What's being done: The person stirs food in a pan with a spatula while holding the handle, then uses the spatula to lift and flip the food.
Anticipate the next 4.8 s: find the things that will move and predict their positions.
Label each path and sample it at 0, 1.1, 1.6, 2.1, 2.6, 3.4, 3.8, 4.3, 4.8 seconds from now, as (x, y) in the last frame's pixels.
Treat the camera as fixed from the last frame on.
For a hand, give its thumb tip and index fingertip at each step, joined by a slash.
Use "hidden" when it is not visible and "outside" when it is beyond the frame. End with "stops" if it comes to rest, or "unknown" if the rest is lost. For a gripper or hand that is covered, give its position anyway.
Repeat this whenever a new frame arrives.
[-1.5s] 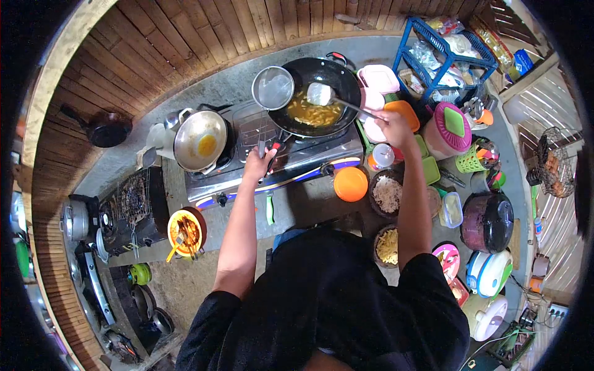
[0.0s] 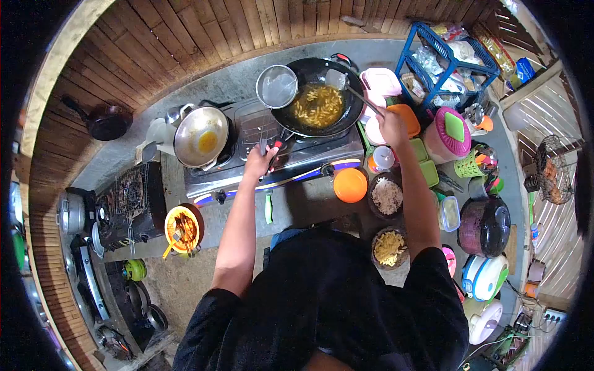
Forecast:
metal spatula with dark handle: (354, 92) (353, 89) (339, 118) (334, 109) (337, 97) (336, 107) (351, 94) (330, 121) (347, 92)
yellow fried food strips: (317, 107) (317, 107) (310, 115) (318, 115) (316, 109) (319, 115) (316, 107) (307, 117) (316, 108)
right hand: (376, 114)/(377, 107) (384, 112)/(382, 105) (378, 126)/(374, 121) (380, 122)/(375, 116) (370, 113)/(368, 106) (382, 124)/(377, 117) (382, 112)/(381, 104) (373, 130)/(367, 125) (378, 115)/(376, 107)

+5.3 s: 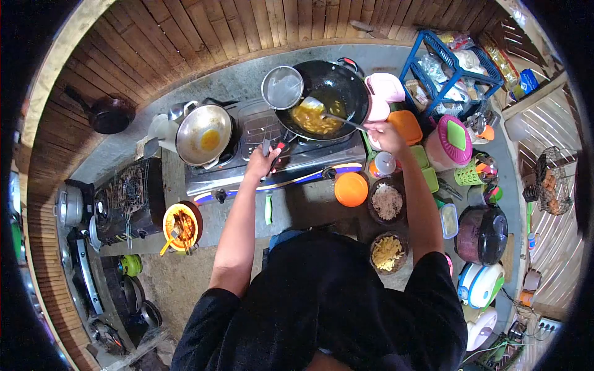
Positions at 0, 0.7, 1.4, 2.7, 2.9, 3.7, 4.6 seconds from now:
metal spatula with dark handle: (334, 117) (346, 106) (340, 125) (331, 121) (330, 123) (357, 102) (342, 104)
right hand: (369, 129)/(366, 124) (386, 127)/(382, 120) (382, 132)/(376, 127) (366, 131)/(362, 127) (372, 135)/(366, 129) (387, 119)/(386, 113) (386, 123)/(382, 116)

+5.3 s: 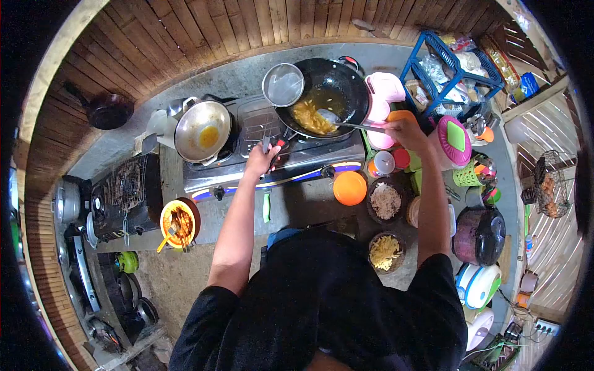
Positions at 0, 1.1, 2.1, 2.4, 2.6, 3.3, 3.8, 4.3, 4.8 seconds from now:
metal spatula with dark handle: (348, 124) (337, 104) (355, 91) (335, 99) (328, 114) (354, 97) (344, 109) (338, 117) (358, 94)
yellow fried food strips: (313, 118) (317, 112) (321, 107) (318, 112) (313, 117) (321, 111) (316, 113) (317, 115) (320, 108)
right hand: (388, 128)/(384, 125) (372, 124)/(370, 117) (383, 117)/(382, 110) (366, 119)/(365, 112) (363, 127)/(358, 124) (389, 123)/(388, 116) (380, 126)/(378, 122) (385, 133)/(381, 129) (384, 117)/(384, 111)

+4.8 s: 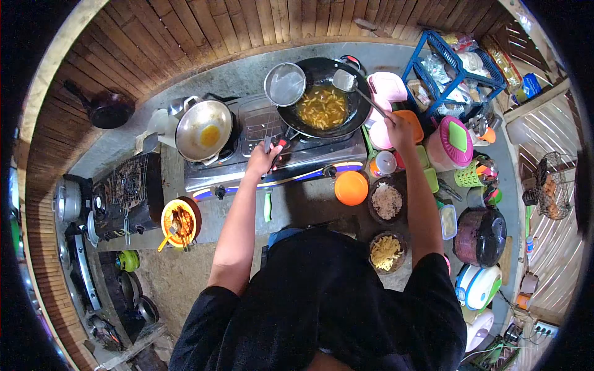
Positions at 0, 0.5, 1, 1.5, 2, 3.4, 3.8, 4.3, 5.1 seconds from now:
metal spatula with dark handle: (360, 94) (331, 115) (340, 117) (358, 95) (334, 122) (336, 121) (348, 102) (351, 102) (343, 106)
right hand: (386, 117)/(386, 111) (366, 126)/(362, 123) (387, 136)/(383, 129) (384, 118)/(383, 110) (378, 135)/(373, 133) (378, 133)/(372, 130) (391, 127)/(388, 121) (381, 120)/(380, 112) (388, 130)/(384, 122)

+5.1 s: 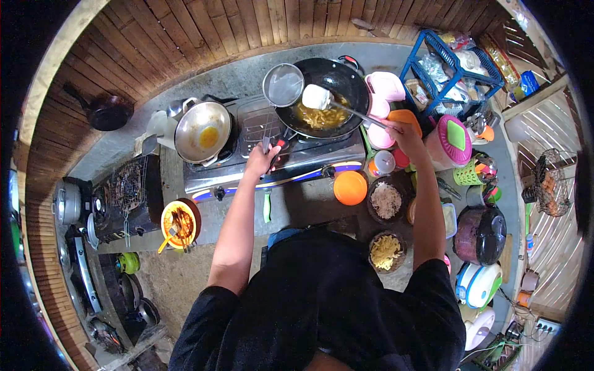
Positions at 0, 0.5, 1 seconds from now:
metal spatula with dark handle: (341, 106) (344, 95) (333, 122)
right hand: (386, 129)/(382, 121) (374, 115)/(373, 108) (376, 133)/(371, 129)

